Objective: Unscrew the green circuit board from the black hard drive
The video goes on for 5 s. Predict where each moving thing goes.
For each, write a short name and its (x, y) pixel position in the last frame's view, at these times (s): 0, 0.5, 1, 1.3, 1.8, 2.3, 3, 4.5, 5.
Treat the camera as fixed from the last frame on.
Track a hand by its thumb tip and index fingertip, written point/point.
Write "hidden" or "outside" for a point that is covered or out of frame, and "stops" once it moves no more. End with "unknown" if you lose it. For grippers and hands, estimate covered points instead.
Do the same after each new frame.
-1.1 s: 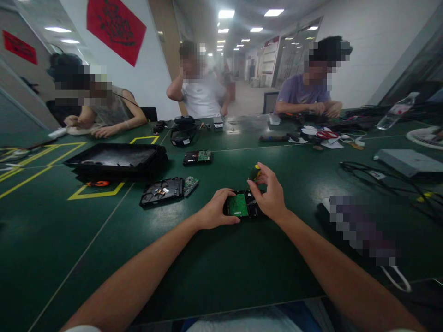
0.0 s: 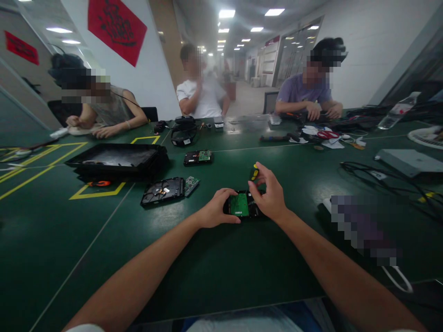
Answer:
left hand: (240, 223)/(240, 194) (240, 223)/(240, 194) (240, 223)/(240, 194) (240, 223)/(240, 194) (241, 223)/(240, 195) (236, 207)/(240, 194) (239, 224)/(240, 194) stops

